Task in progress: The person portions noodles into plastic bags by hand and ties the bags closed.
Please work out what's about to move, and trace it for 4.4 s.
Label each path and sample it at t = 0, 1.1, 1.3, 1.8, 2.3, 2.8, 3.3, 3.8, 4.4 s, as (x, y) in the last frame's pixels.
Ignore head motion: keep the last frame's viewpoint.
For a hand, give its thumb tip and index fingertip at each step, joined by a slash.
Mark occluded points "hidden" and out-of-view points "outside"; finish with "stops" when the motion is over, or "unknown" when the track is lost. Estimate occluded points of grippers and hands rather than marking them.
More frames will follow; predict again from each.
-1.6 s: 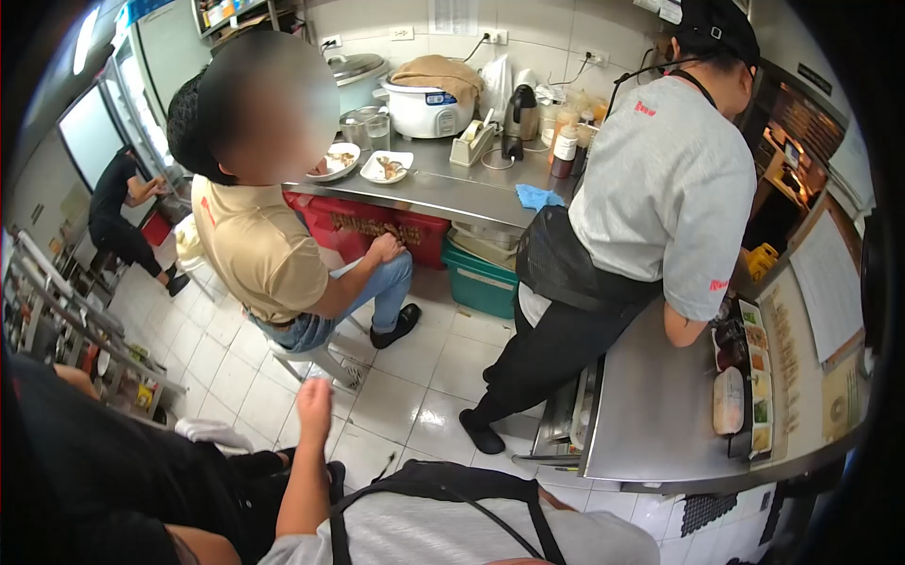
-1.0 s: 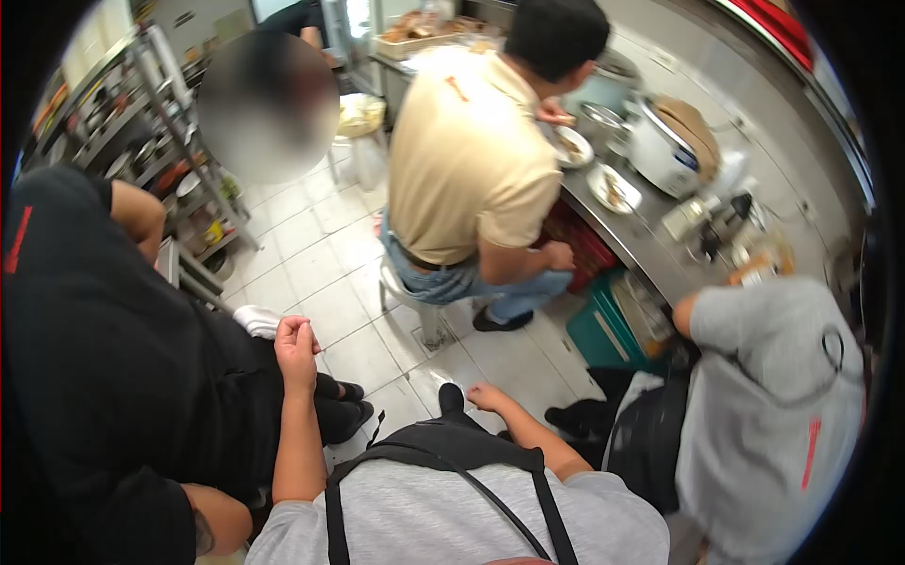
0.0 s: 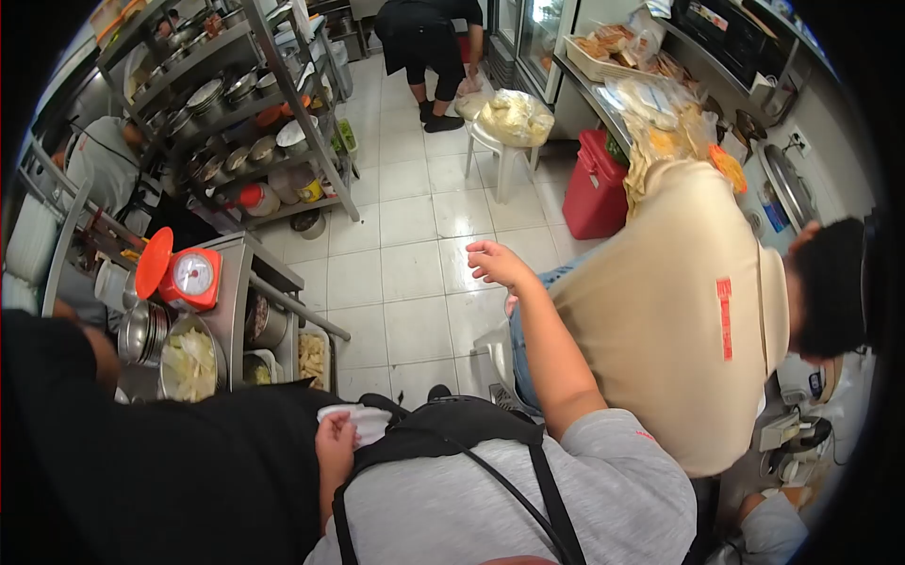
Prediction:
small clump of yellow noodles: hidden hidden hidden hidden (652, 138) (662, 129) (680, 99) (711, 83) (697, 114)
left hand: (350, 425)/(347, 415) (382, 153)/(374, 149) (420, 121)/(421, 115) (523, 75)/(533, 73) (590, 90)/(596, 90) (650, 99)/(659, 104) (661, 124)/(664, 130) (682, 109)/(685, 109) (702, 123)/(701, 125)
right hand: (470, 257)/(469, 252) (517, 130)/(519, 135) (546, 135)/(549, 142) (617, 123)/(618, 130) (656, 136)/(660, 141) (663, 129)/(665, 130) (685, 103)/(688, 103) (714, 85)/(718, 85) (682, 109)/(683, 113)

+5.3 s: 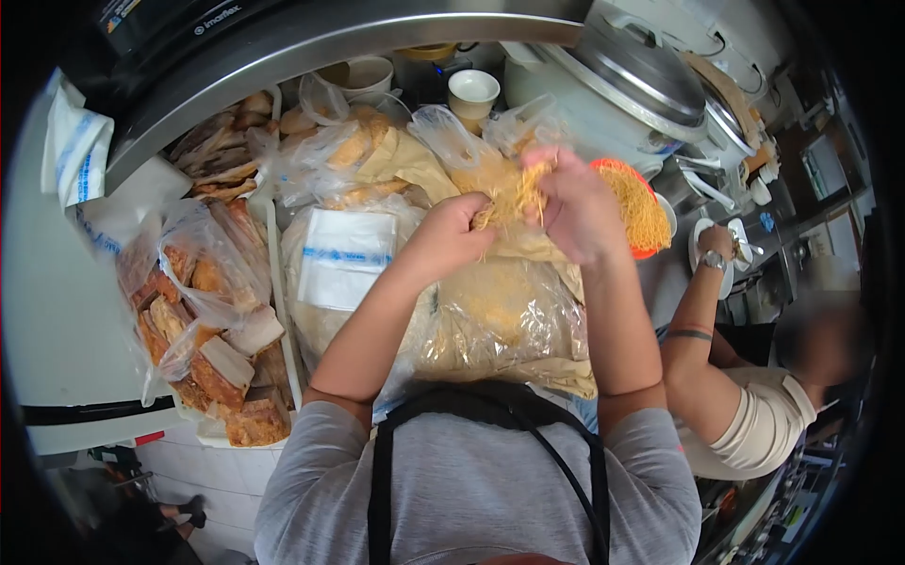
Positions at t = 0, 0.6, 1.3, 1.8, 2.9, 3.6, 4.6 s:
handful of yellow noodles: (515, 195) (488, 64) (478, 131) (473, 161) hidden hidden hidden
few strands of yellow noodles: hidden hidden hidden hidden (450, 341) hidden (524, 255)
large round bag of white noodles: (353, 282) (353, 282) (353, 282) (353, 282) (353, 282) (319, 263) (369, 295)
left hand: (493, 233)/(493, 221) (435, 134)/(410, 140) (446, 122)/(441, 123) (452, 148)/(443, 148) (446, 311)/(438, 276) (320, 291)/(310, 275) (423, 219)/(406, 208)
right hand: (540, 176)/(524, 155) (487, 75)/(482, 55) (447, 115)/(458, 95) (471, 289)/(490, 266) (469, 337)/(468, 310) (442, 290)/(448, 257) (534, 244)/(529, 241)

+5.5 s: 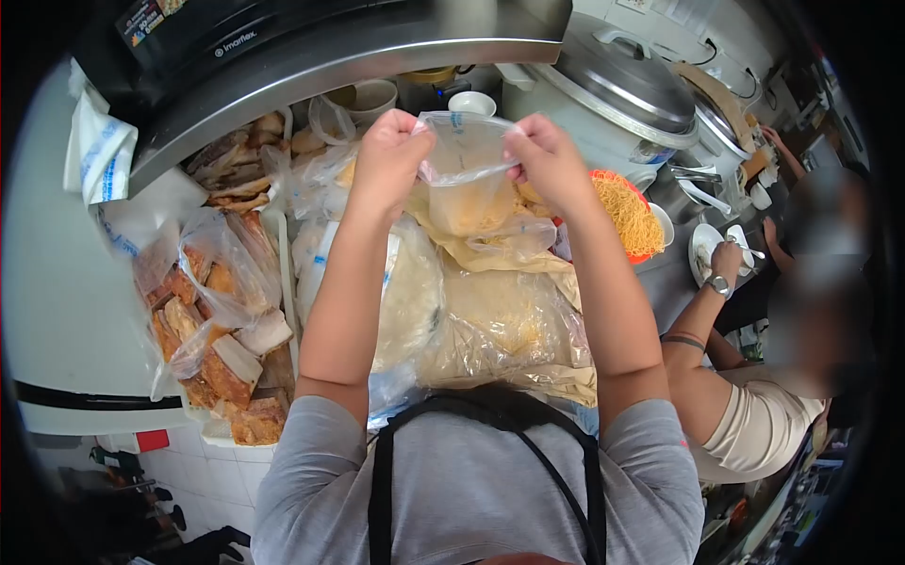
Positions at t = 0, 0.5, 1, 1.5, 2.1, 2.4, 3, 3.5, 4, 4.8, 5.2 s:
clear plastic portion bag of yellow noodles: (468, 177) (469, 307) (495, 322) (490, 352) (480, 357) (443, 378) (489, 376) (501, 388) (478, 394) (472, 356) (458, 353)
left hand: (435, 132)/(426, 127) (495, 299)/(496, 274) (516, 319)/(526, 305) (494, 339)/(498, 330) (512, 354)/(509, 349) (505, 398)/(503, 398) (520, 399)/(521, 404) (519, 378)/(517, 384) (519, 370)/(517, 378) (489, 334)/(486, 355) (465, 328)/(466, 350)
right hand: (505, 135)/(509, 132) (461, 258)/(455, 238) (541, 290)/(552, 268) (509, 346)/(509, 328) (467, 386)/(460, 357) (455, 393)/(463, 375) (499, 352)/(484, 355) (577, 297)/(569, 309) (516, 398)/(512, 370) (656, 227)/(654, 218) (621, 198)/(614, 198)

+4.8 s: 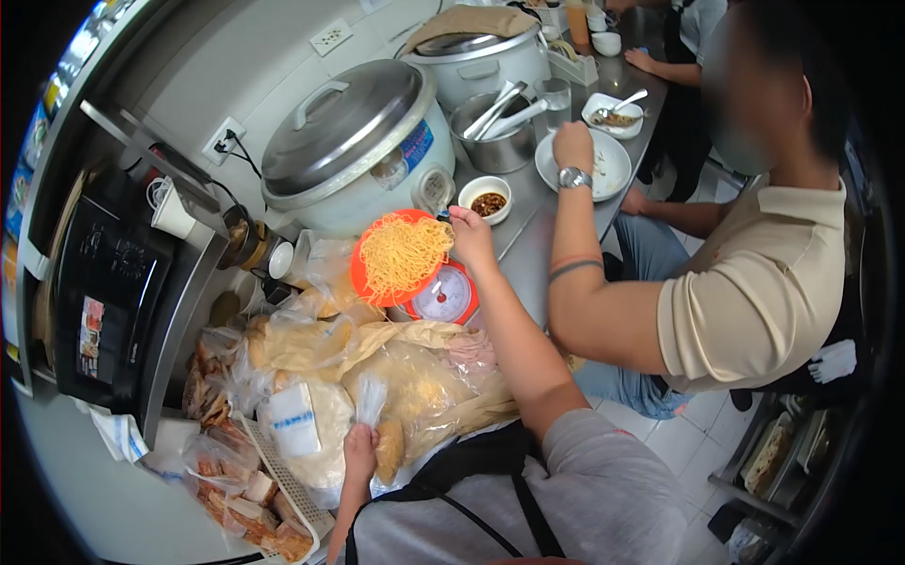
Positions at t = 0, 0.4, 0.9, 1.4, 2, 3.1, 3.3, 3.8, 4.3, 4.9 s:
clear plastic portion bag of yellow noodles: (385, 438) (385, 439) (384, 438) (385, 438) (387, 438) (383, 430) (393, 446) (405, 436) (404, 453) (437, 451)
left hand: (362, 423)/(374, 437) (358, 424)/(369, 438) (355, 419)/(365, 432) (354, 418)/(365, 432) (355, 420)/(365, 434) (351, 418)/(360, 424) (382, 421)/(389, 424) (382, 433)/(383, 428) (398, 463)/(398, 457) (427, 472)/(432, 468)
right hand: (453, 217)/(450, 208) (438, 208)/(435, 214) (439, 201)/(438, 211) (441, 203)/(440, 211) (440, 209)/(447, 206) (448, 321)/(444, 305) (376, 431)/(353, 422) (384, 444)/(386, 433) (404, 454)/(414, 444) (460, 460)/(475, 447)

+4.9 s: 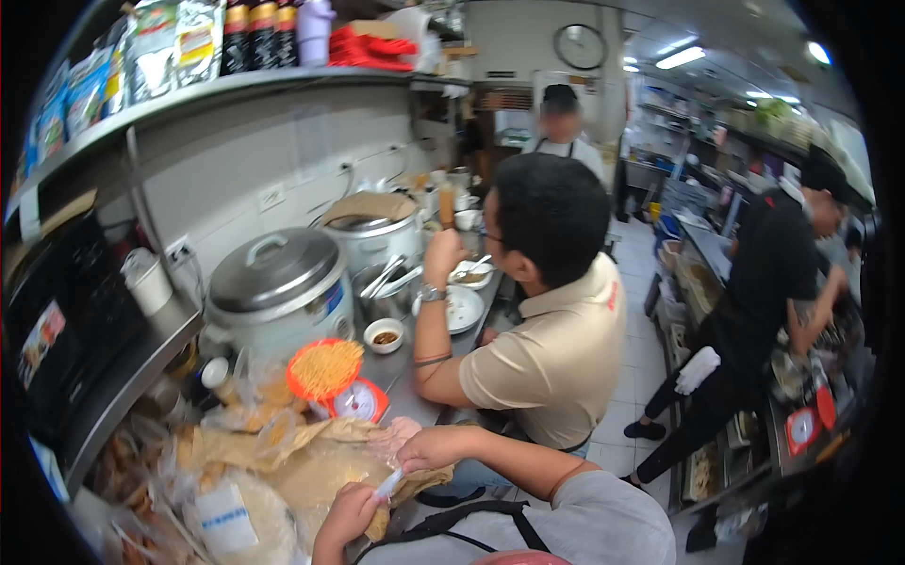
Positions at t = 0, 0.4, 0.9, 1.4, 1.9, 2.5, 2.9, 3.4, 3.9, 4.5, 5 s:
clear plastic portion bag of yellow noodles: (378, 511) (367, 463) (318, 500) (350, 510) (317, 520) (320, 518) (318, 513) (294, 483) (266, 483) (266, 483) hidden
left hand: (381, 497)/(382, 500) (342, 462)/(342, 461) (314, 485)/(315, 487) (341, 494)/(338, 494) (318, 502)/(315, 500) (333, 501)/(330, 500) (331, 500)/(324, 500) (308, 483)/(302, 478) (222, 527)/(204, 523) (222, 532)/(211, 526) (222, 531)/(218, 530)
right hand: (406, 471)/(413, 466) (344, 470)/(337, 486) (318, 490)/(321, 490) (335, 489)/(329, 487) (339, 511)/(335, 508) (337, 500)/(334, 495) (327, 490)/(329, 491) (299, 463)/(298, 463) (396, 431)/(397, 426) (243, 533)/(240, 526) (230, 521)/(230, 516)

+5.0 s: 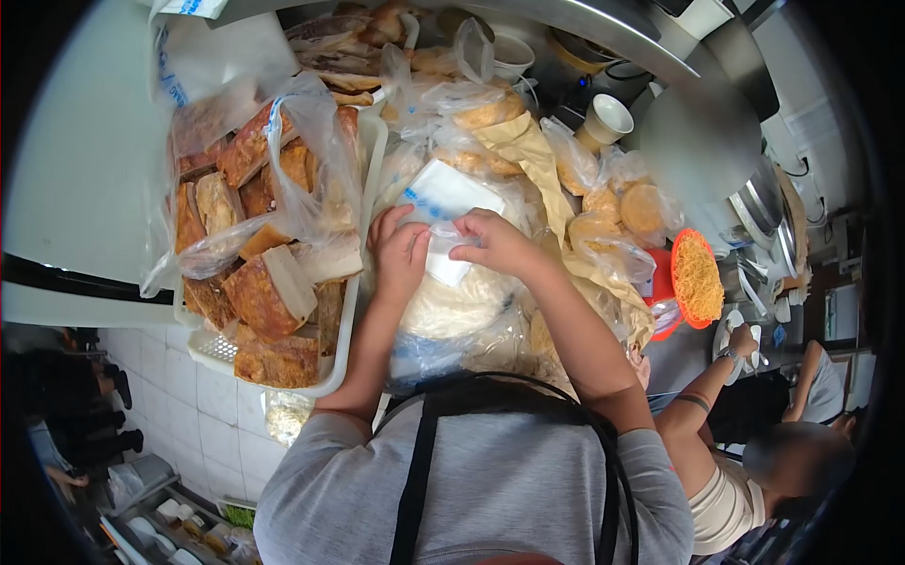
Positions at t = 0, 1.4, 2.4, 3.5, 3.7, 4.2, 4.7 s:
empty clear plastic bag: (443, 234) (618, 309) (578, 367) (601, 386) (590, 377) (606, 333) (652, 373)
left hand: (426, 236)/(423, 231) (498, 283)/(499, 248) (592, 325)/(592, 329) (621, 348)/(625, 336) (611, 340)/(614, 324) (621, 361)/(620, 361) (620, 435)/(618, 431)
right hand: (456, 245)/(462, 239) (628, 314)/(634, 321) (624, 342)/(636, 337) (629, 374)/(641, 367) (619, 374)/(632, 367) (589, 384)/(589, 373) (686, 365)/(668, 336)

